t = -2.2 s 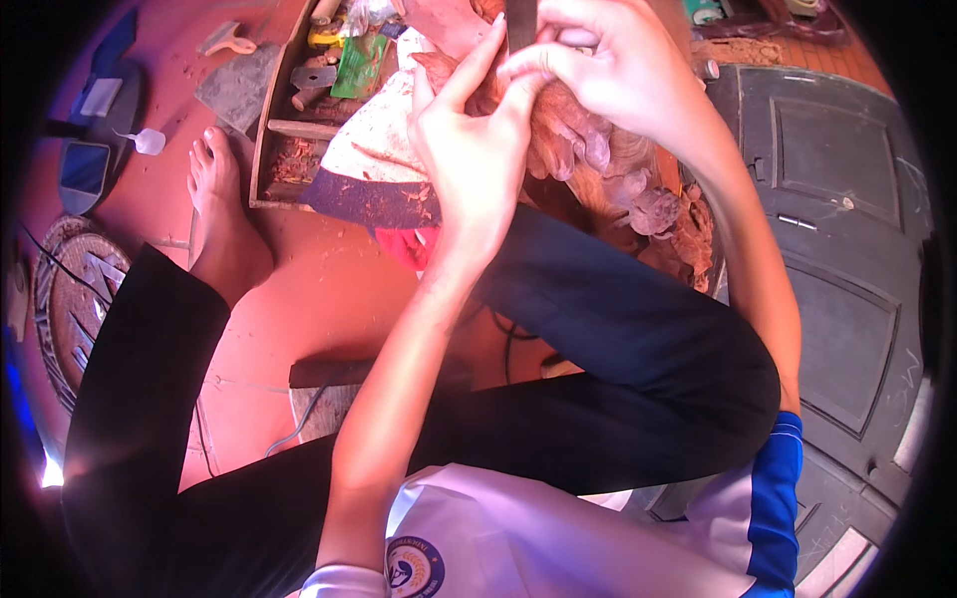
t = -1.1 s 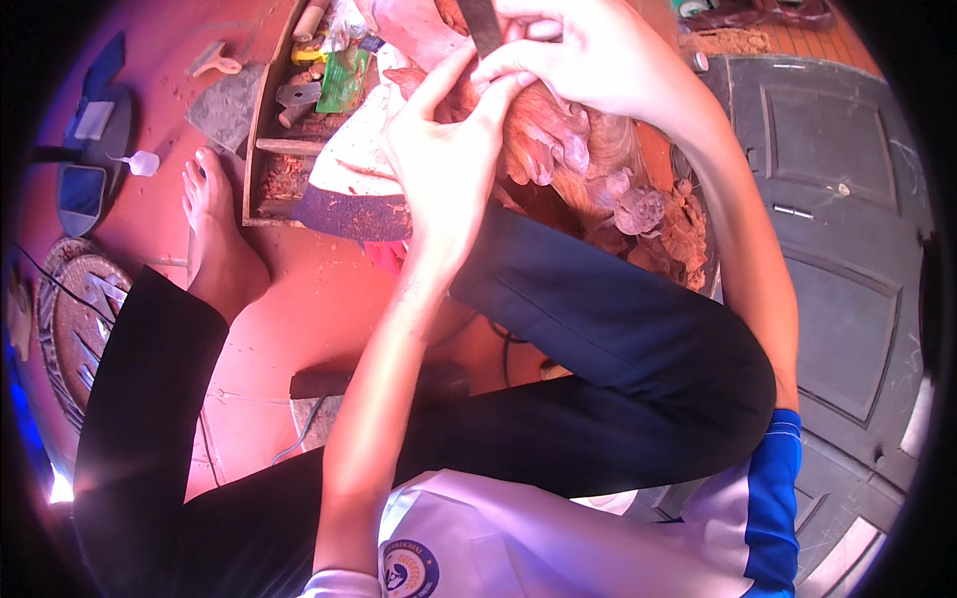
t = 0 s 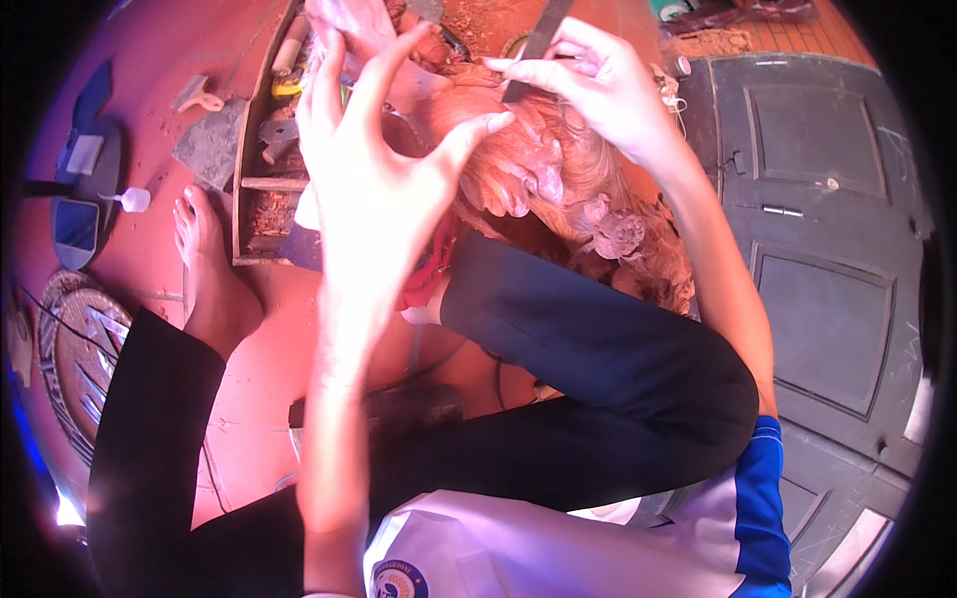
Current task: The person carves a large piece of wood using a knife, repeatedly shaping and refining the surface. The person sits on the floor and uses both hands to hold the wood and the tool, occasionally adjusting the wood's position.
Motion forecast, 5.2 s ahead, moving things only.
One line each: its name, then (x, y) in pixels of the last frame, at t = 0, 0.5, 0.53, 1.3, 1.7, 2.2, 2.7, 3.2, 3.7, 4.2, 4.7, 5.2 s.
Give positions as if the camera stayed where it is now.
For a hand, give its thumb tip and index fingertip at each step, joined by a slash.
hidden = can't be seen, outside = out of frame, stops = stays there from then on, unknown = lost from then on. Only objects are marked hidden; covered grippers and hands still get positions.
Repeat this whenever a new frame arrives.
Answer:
long flat metal scraping blade: (547, 27) (463, 20) (463, 15) (479, 24) (484, 22) hidden hidden hidden (487, 34) outside outside outside
left hand: (485, 128)/(423, 30) (475, 110)/(430, 62) (476, 106)/(428, 59) (445, 117)/(437, 56) (448, 103)/(448, 60) (480, 107)/(441, 69) (487, 96)/(444, 68) (450, 87)/(431, 55) (435, 86)/(438, 58) (459, 92)/(431, 53) (458, 92)/(444, 61) (423, 63)/(410, 6)
right hand: (527, 70)/(512, 51) (464, 76)/(485, 78) (462, 71)/(485, 75) (473, 85)/(468, 78) (472, 75)/(465, 68) (475, 67)/(469, 56) (478, 58)/(465, 35) (478, 61)/(461, 37) (471, 62)/(444, 29) (460, 51)/(436, 15) (453, 71)/(446, 51) (480, 38)/(466, 22)

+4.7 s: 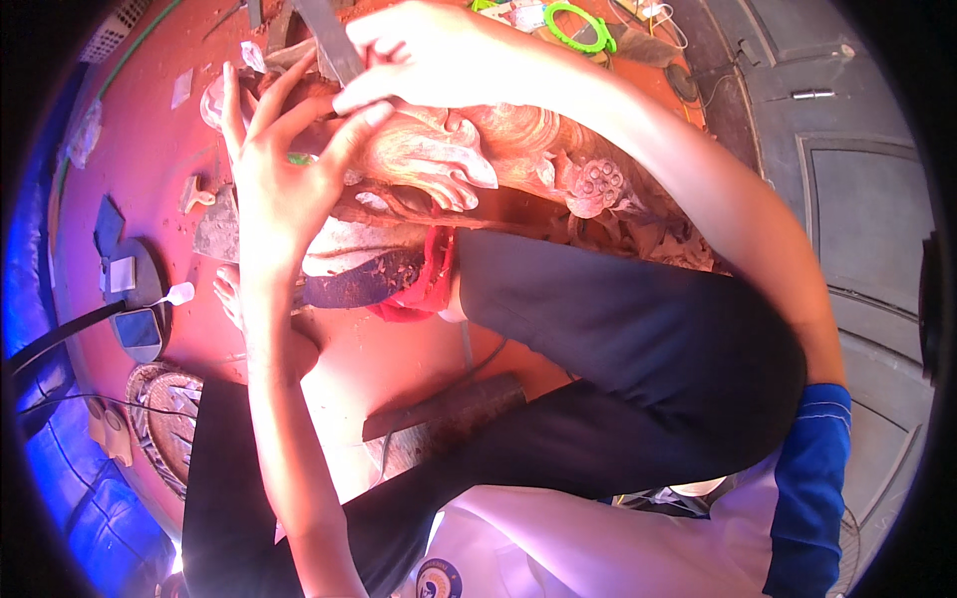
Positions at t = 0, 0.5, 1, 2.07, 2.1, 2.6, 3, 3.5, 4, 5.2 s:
long flat metal scraping blade: (323, 24) (348, 8) outside outside outside (202, 85) (209, 133) (223, 154) (210, 151) hidden
left hand: (368, 117)/(345, 96) (307, 122)/(275, 80) (199, 134)/(209, 105) (258, 308)/(254, 289) (268, 317)/(261, 294) (276, 193)/(180, 117) (347, 119)/(222, 95) (298, 126)/(269, 114) (327, 129)/(292, 109) (282, 135)/(266, 109)
right hand: (343, 108)/(336, 90) (354, 63)/(341, 54) outside (216, 77)/(224, 58) (209, 78)/(214, 58) (275, 135)/(266, 116) (310, 131)/(292, 129) (270, 149)/(253, 148) (313, 123)/(253, 108) (288, 144)/(271, 129)

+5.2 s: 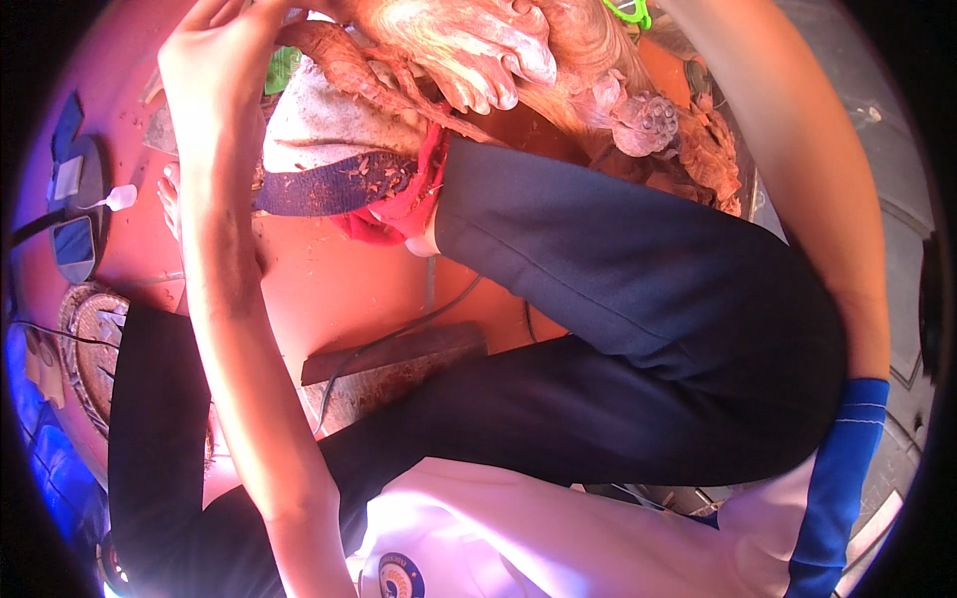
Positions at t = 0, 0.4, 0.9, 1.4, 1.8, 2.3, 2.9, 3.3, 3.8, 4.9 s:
left hand: outside (232, 5)/outside outside (313, 3)/outside outside outside outside outside outside outside

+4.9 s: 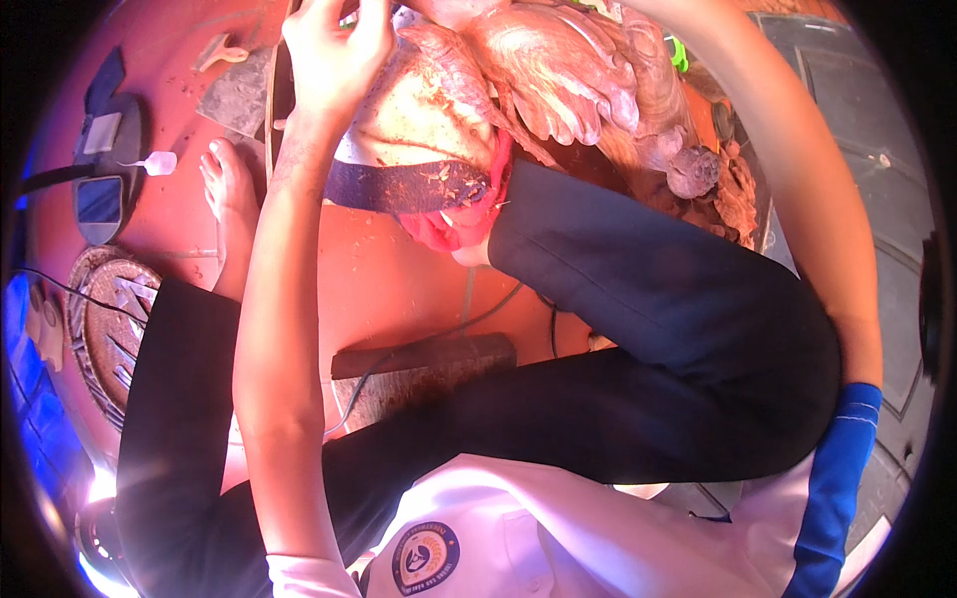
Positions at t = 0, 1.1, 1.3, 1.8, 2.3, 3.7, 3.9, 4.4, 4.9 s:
long flat metal scraping blade: hidden (587, 104) (600, 101) outside outside outside outside outside outside
left hand: outside (359, 46)/outside (354, 52)/outside outside outside outside outside (539, 15)/outside (497, 36)/outside
right hand: outside (527, 17)/(490, 7) (543, 30)/(495, 17) unknown

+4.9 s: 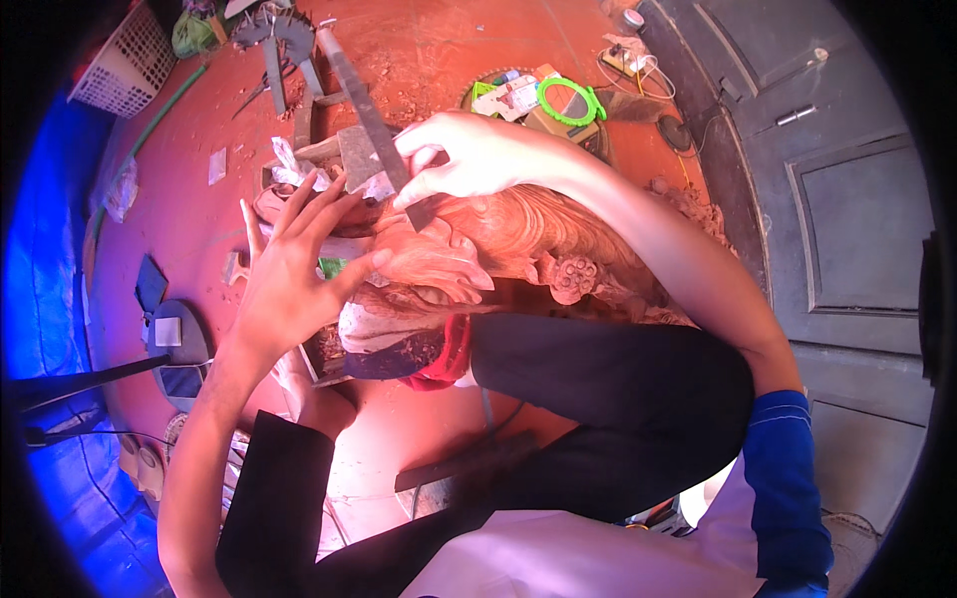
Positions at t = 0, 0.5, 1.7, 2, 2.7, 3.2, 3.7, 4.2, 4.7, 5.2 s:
long flat metal scraping blade: (372, 123) (346, 142) (326, 129) (320, 138) (343, 149) (333, 145) (331, 142) (352, 138) (346, 148) (309, 157)
left hand: (379, 260)/(353, 193) (422, 223)/(388, 188) (399, 210)/(376, 208) (398, 202)/(386, 198) (396, 207)/(386, 191) (404, 202)/(381, 196) (408, 196)/(382, 203) (402, 197)/(394, 188) (412, 190)/(390, 192) (427, 206)/(382, 193)
right hand: (400, 203)/(390, 185) (405, 213)/(390, 194) (367, 207)/(370, 193) (373, 199)/(354, 190) (384, 198)/(363, 190) (382, 198)/(362, 190) (384, 195)/(364, 186) (381, 190)/(356, 175) (382, 197)/(357, 175) (404, 200)/(371, 189)

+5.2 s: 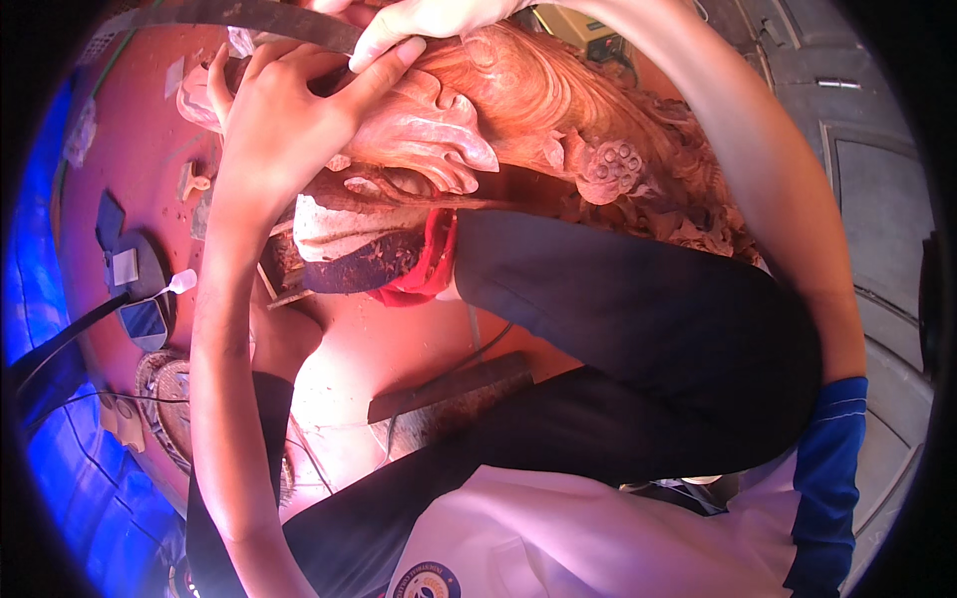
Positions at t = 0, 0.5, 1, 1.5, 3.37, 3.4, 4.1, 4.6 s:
long flat metal scraping blade: (247, 13) (275, 15) hidden hidden outside outside (297, 7) outside
left hand: (407, 66)/(349, 59) (402, 63)/(351, 54) (229, 93)/(237, 62) (210, 322)/(202, 252) (429, 138)/(367, 83) (433, 139)/(368, 82) (416, 126)/(357, 69) (390, 93)/(370, 75)
right hand: (374, 54)/(331, 48) (366, 57)/(323, 47) outside outside (431, 91)/(417, 94) (437, 89)/(420, 95) (407, 96)/(391, 96) (374, 89)/(389, 73)

